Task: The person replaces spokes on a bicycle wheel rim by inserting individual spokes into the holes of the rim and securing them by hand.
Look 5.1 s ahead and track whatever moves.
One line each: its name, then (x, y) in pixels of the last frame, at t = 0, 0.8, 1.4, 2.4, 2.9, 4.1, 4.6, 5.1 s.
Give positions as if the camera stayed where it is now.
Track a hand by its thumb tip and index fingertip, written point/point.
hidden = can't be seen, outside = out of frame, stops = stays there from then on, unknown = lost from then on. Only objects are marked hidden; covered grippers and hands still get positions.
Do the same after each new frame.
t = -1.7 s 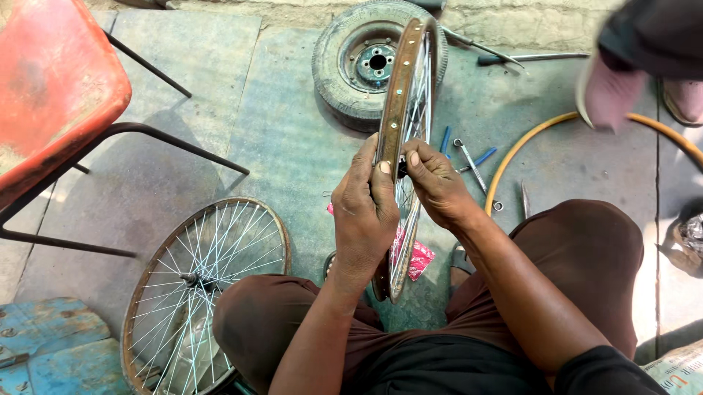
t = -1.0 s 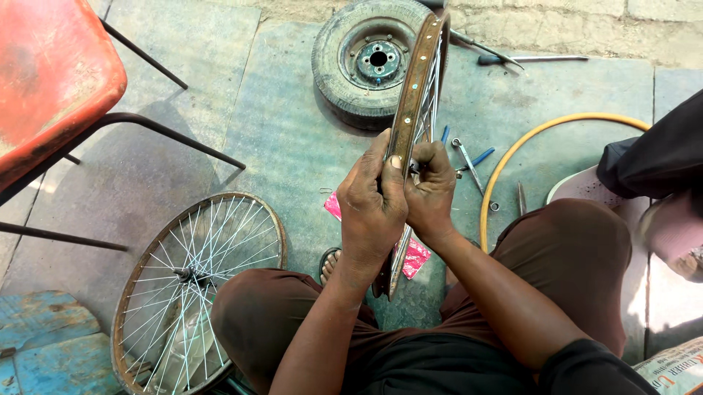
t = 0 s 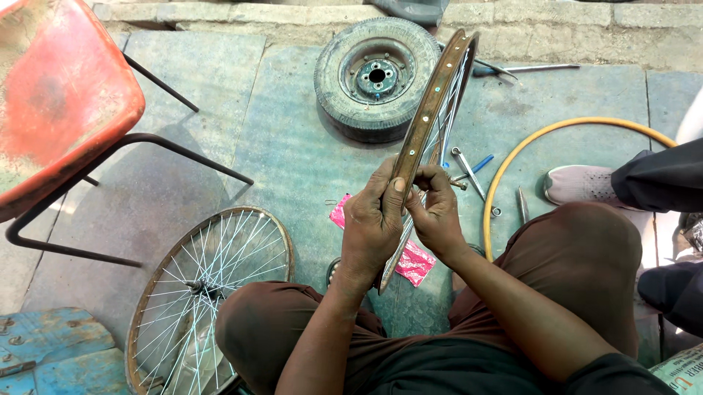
rusty spoked bicycle wheel: (425, 165) (411, 168) (408, 160) (433, 169) (431, 168) (445, 170) (427, 176) (418, 179)
round metal spoke key: hidden (403, 175) hidden (422, 188) (419, 189) hidden hidden hidden
left hand: (402, 179)/(400, 150) (387, 163)/(387, 139) (390, 167)/(392, 155) (413, 177)/(409, 154) (401, 178)/(401, 156) (419, 186)/(419, 171) (400, 182)/(399, 162) (393, 183)/(391, 159)
right hand: (401, 192)/(407, 175) (413, 155)/(387, 167) (408, 184)/(387, 174) (431, 186)/(427, 172) (421, 192)/(402, 186) (420, 178)/(444, 148) (400, 201)/(402, 173) (416, 183)/(387, 190)

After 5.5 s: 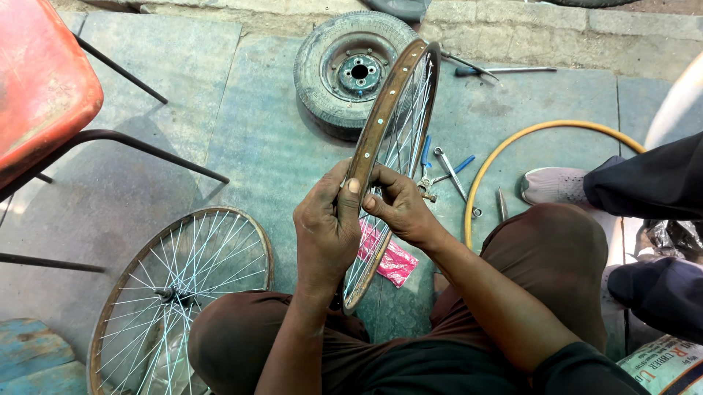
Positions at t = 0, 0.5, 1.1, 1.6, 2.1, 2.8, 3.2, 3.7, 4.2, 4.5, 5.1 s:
rusty spoked bicycle wheel: (387, 181) (378, 174) (382, 176) (384, 172) (404, 168) (407, 188) (404, 192) (394, 185) (403, 188) (405, 188) (399, 193)
round metal spoke key: hidden (372, 194) (357, 211) (369, 201) (411, 171) hidden hidden hidden hidden hidden hidden
left hand: (354, 181)/(352, 159) (344, 175)/(338, 154) (335, 180)/(341, 158) (362, 189)/(355, 159) (389, 216)/(380, 181) (392, 203)/(398, 190) (382, 191)/(387, 192) (365, 184)/(370, 185) (370, 191)/(374, 171) (376, 191)/(376, 172) (372, 181)/(373, 166)
right hand: (364, 204)/(354, 179) (364, 211)/(372, 173) (371, 188)/(342, 195) (360, 221)/(363, 196) (382, 185)/(380, 175) (397, 173)/(393, 163) (407, 158)/(388, 167) (417, 174)/(400, 160) (380, 205)/(365, 191) (399, 190)/(366, 193) (384, 204)/(384, 196)

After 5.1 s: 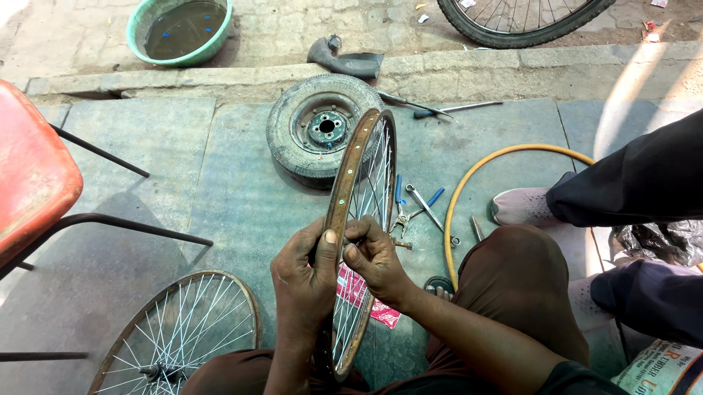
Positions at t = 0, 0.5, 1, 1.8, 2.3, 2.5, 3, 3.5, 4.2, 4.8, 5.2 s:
rusty spoked bicycle wheel: (358, 238) (357, 226) (359, 224) (366, 225) (367, 223) (358, 230) (359, 233) (353, 232) (361, 230) (345, 231) (348, 225)
round metal spoke key: hidden (369, 207) (351, 234) (356, 228) (360, 224) (355, 232) hidden hidden hidden (336, 245) (317, 248)
left hand: (330, 231)/(331, 215) (335, 231)/(340, 235) (333, 235)/(332, 220) (334, 239)/(329, 225) (341, 250)/(344, 227) (332, 247)/(332, 222) (324, 246)/(321, 219) (319, 245)/(318, 218) (333, 238)/(327, 208) (318, 235)/(312, 207) (298, 234)/(292, 207)
right hand: (348, 248)/(347, 240) (366, 222)/(372, 211) (351, 247)/(347, 226) (344, 253)/(342, 226) (348, 236)/(358, 204) (349, 248)/(359, 214) (339, 264)/(330, 236) (340, 236)/(319, 240) (338, 246)/(343, 213) (331, 258)/(333, 224) (325, 253)/(311, 227)

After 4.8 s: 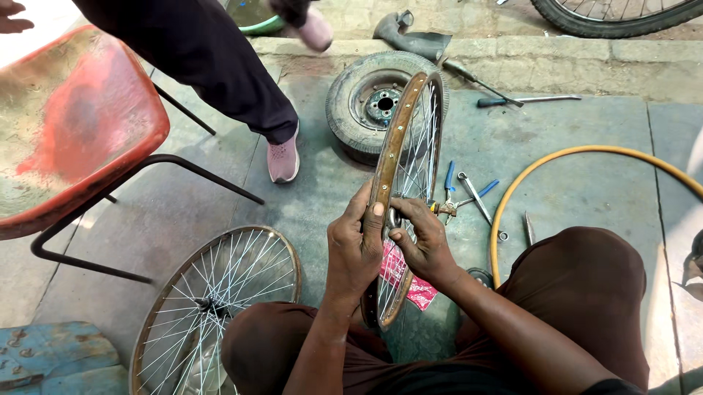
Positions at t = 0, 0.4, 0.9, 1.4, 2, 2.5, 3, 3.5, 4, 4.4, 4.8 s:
rusty spoked bicycle wheel: (404, 204) (407, 199) (417, 193) (419, 194) (438, 189) (404, 200) (411, 207) (408, 207) (409, 208) stops
round metal spoke key: (393, 218) (375, 218) (367, 216) (361, 216) (410, 192) (369, 203) (359, 210) (360, 204) (376, 223) (363, 230) (367, 230)
left hand: (378, 204)/(375, 178) (360, 201)/(357, 177) (355, 205)/(355, 183) (356, 203)/(353, 179) (400, 212)/(400, 189) (341, 189)/(342, 169) (348, 196)/(348, 178) (351, 193)/(352, 174) (354, 193)/(353, 172) (358, 195)/(359, 176) (360, 193)/(361, 175)
right hand: (387, 230)/(392, 198) (382, 224)/(371, 199) (372, 214)/(358, 217) (358, 235)/(362, 212) (417, 190)/(404, 186) (367, 217)/(372, 198) (371, 205)/(355, 206) (354, 224)/(364, 212) (366, 244)/(379, 211) (369, 230)/(357, 229) (372, 237)/(363, 232)

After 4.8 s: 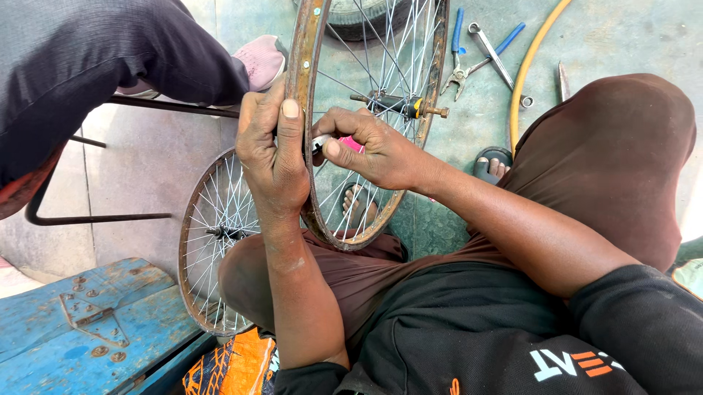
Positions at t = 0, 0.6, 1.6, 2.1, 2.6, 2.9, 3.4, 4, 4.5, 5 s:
rusty spoked bicycle wheel: (376, 104) (353, 101) (377, 108) (384, 102) (380, 103) (375, 97) (371, 103) (372, 98) (376, 94) (383, 95)
round metal spoke key: (320, 148) (357, 85) (336, 129) (324, 125) (325, 128) (322, 127) (318, 133) (344, 96) (345, 117) (328, 126)
left hand: (290, 103)/(291, 73) (314, 111)/(312, 78) (289, 115)/(287, 84) (293, 113)/(296, 89) (294, 114)/(296, 84) (292, 111)/(294, 87) (289, 111)/(289, 82) (313, 112)/(303, 76) (294, 113)/(289, 82) (296, 118)/(295, 86)
right hand: (322, 158)/(319, 149) (338, 75)/(358, 78) (333, 150)/(345, 118) (329, 122)/(315, 117) (334, 116)/(313, 121) (329, 119)/(317, 122) (327, 128)/(327, 132) (339, 100)/(349, 94) (334, 138)/(348, 106) (332, 105)/(316, 135)

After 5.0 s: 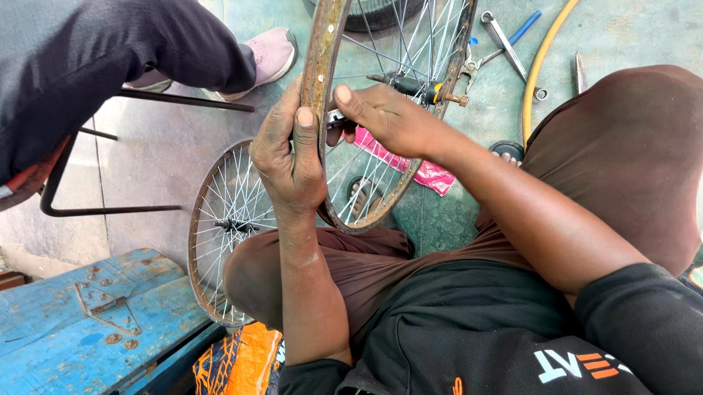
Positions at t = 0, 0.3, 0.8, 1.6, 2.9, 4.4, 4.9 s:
rusty spoked bicycle wheel: (395, 86) (394, 82) (419, 65) (383, 107) (356, 153) (360, 104) (363, 107)
round metal spoke key: (337, 118) (331, 120) (388, 70) (338, 163) hidden hidden hidden
left hand: (304, 110)/(304, 77) (300, 105)/(301, 79) (352, 144)/(354, 126) (271, 122)/(274, 100) (261, 135)/(256, 153) (327, 85)/(306, 56) (337, 128)/(277, 35)
right hand: (342, 96)/(325, 128) (330, 125)/(332, 129) (383, 92)/(377, 47) (339, 192)/(330, 144) outside (393, 160)/(408, 166) (385, 116)/(382, 152)

